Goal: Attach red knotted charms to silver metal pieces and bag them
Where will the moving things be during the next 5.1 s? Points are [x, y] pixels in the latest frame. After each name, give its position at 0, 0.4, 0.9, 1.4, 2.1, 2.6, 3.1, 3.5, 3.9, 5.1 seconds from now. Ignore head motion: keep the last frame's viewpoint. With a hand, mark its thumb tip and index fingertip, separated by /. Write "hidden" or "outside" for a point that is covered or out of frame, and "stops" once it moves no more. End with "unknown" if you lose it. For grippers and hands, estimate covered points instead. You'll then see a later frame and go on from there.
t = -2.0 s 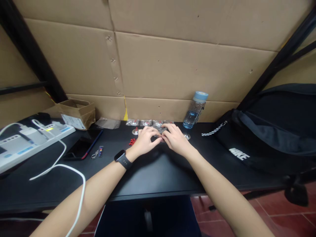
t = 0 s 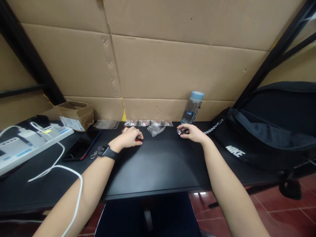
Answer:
silver metal disc: [134, 132] [134, 132] [134, 132] [134, 132] [134, 132] [136, 127] [154, 130] [152, 131] [154, 130] [172, 136]
silver metal disc: hidden hidden hidden hidden hidden [134, 127] [153, 131] [152, 131] [154, 130] hidden
left hand: [141, 142]/[141, 141] [143, 136]/[142, 136] [135, 130]/[135, 129] [137, 130]/[137, 131] [127, 129]/[127, 129] [131, 125]/[132, 127] [151, 130]/[151, 131] [151, 128]/[150, 129] [153, 130]/[153, 131] [163, 149]/[167, 144]
right hand: [181, 136]/[178, 129] [183, 139]/[179, 132] [180, 135]/[177, 128] [164, 138]/[162, 134] [134, 133]/[135, 130] [140, 127]/[139, 128] [155, 129]/[154, 129] [152, 138]/[152, 129] [154, 136]/[155, 125] [172, 142]/[169, 139]

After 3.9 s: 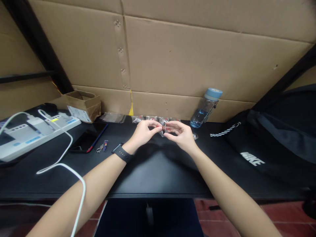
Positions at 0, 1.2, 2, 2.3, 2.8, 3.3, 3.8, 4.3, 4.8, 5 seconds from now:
silver metal disc: [165, 128] [181, 136] [176, 140] [173, 140] [170, 137] [167, 136] [165, 135] [163, 137] [154, 128] [150, 124]
small clear plastic bag: hidden [168, 132] [168, 131] [166, 132] [166, 131] [167, 134] [167, 137] [166, 136] [170, 138] [170, 135]
left hand: [162, 128]/[162, 128] [172, 149]/[176, 144] [171, 151]/[175, 146] [170, 151]/[175, 147] [169, 150]/[174, 147] [167, 151]/[171, 151] [159, 139]/[162, 138] [160, 135]/[157, 141] [162, 141]/[169, 138] [165, 136]/[168, 136]
right hand: [164, 135]/[166, 123] [181, 142]/[178, 139] [178, 144]/[175, 141] [175, 143]/[172, 139] [171, 139]/[172, 136] [168, 137]/[170, 135] [172, 140]/[168, 135] unknown

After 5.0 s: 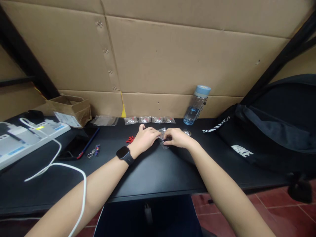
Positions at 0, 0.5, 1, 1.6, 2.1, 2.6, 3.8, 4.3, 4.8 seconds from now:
silver metal disc: [144, 124] [136, 117] hidden hidden hidden hidden hidden hidden hidden
silver metal disc: hidden hidden hidden hidden [187, 132] [186, 133] [154, 131] stops
small clear plastic bag: [162, 135] [135, 116] [133, 118] [130, 120] stops
small clear plastic bag: [165, 144] [162, 139] [164, 140] [165, 137] [154, 129] stops
red knotted charm: hidden [144, 139] [144, 139] hidden hidden hidden hidden [156, 132] [155, 135]
left hand: [158, 136]/[161, 136] [133, 113]/[135, 114] [137, 116]/[139, 113] [160, 145]/[167, 134] [153, 138]/[155, 134] [146, 137]/[142, 138] [154, 130]/[154, 133] [153, 132]/[154, 133] [152, 130]/[152, 130]
right hand: [164, 143]/[164, 141] [168, 146]/[166, 145] [170, 139]/[168, 135] [167, 135]/[166, 133] [184, 135]/[181, 130] [187, 135]/[184, 129] [156, 139]/[156, 126] [155, 137]/[158, 134] [157, 136]/[158, 139]

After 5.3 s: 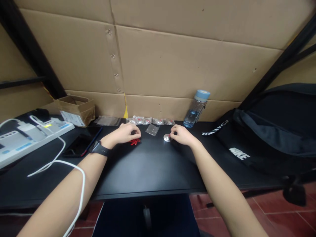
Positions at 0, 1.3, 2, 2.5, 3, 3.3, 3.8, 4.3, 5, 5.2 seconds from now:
silver metal disc: hidden [175, 128] [157, 132] stops
left hand: [140, 136]/[140, 136] [143, 133]/[142, 135] [156, 133]/[156, 132] [155, 132]/[155, 132] [153, 131]/[154, 132] [155, 131]/[155, 132] [154, 132]/[156, 132] [156, 132]/[152, 128] stops
right hand: [171, 135]/[173, 137] [175, 134]/[173, 125] [157, 139]/[155, 127] [156, 138]/[156, 126] [155, 138]/[158, 131] [158, 132]/[157, 134] [158, 132]/[159, 132] [158, 133]/[160, 128] [158, 133]/[158, 130] [157, 133]/[156, 131]

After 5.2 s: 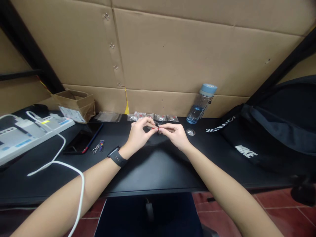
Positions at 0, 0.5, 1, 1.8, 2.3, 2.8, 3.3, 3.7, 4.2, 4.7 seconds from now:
silver metal disc: [169, 133] [169, 133] [169, 133] [169, 133] [169, 133] [169, 133] [169, 135] [169, 133] [162, 128] [159, 129]
silver metal disc: [158, 128] [157, 127] [156, 126] [158, 129] [159, 131] [159, 140] [158, 138] [157, 137] [158, 128] [158, 129]
red knotted charm: hidden hidden hidden hidden hidden hidden [169, 133] [171, 131] [164, 129] [167, 127]
left hand: [158, 129]/[154, 126] [156, 128]/[154, 127] [155, 127]/[155, 128] [156, 129]/[156, 130] [155, 130]/[157, 126] [162, 139]/[161, 140] [158, 136]/[159, 137] [157, 134]/[156, 138] [155, 127]/[156, 128] [157, 128]/[157, 128]
right hand: [160, 130]/[158, 128] [159, 133]/[157, 126] [157, 133]/[156, 125] [159, 130]/[159, 131] [163, 135]/[162, 136] [165, 134]/[165, 136] [170, 132]/[170, 131] [171, 131]/[170, 132] [164, 128]/[165, 128] [162, 128]/[161, 124]

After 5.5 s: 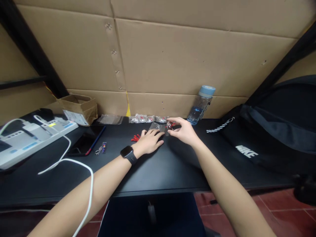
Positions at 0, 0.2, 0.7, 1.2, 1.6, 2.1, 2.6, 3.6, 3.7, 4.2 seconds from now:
silver metal disc: [169, 125] [176, 129] [176, 137] [170, 138] [167, 137] [165, 135] [163, 134] [160, 139] [159, 139] [160, 144]
small clear plastic bag: [157, 128] [162, 131] [163, 133] [163, 133] [162, 132] [163, 136] [163, 137] [160, 140] [159, 140] [160, 144]
red knotted charm: [172, 125] [178, 129] [176, 137] [171, 136] [169, 135] hidden hidden [159, 138] [159, 138] [161, 142]
left hand: [164, 141]/[165, 133] [164, 144]/[168, 139] [166, 148]/[171, 144] [166, 149]/[171, 144] [165, 149]/[171, 146] [163, 148]/[168, 147] [157, 139]/[162, 134] [156, 145]/[158, 140] [155, 144]/[157, 140] [155, 138]/[157, 134]
right hand: [168, 131]/[167, 120] [173, 135]/[170, 128] [176, 143]/[172, 136] [172, 141]/[170, 138] [171, 139]/[169, 138] [162, 136]/[169, 135] [168, 142]/[166, 135] [169, 144]/[162, 139] [165, 145]/[162, 140] [165, 141]/[161, 136]

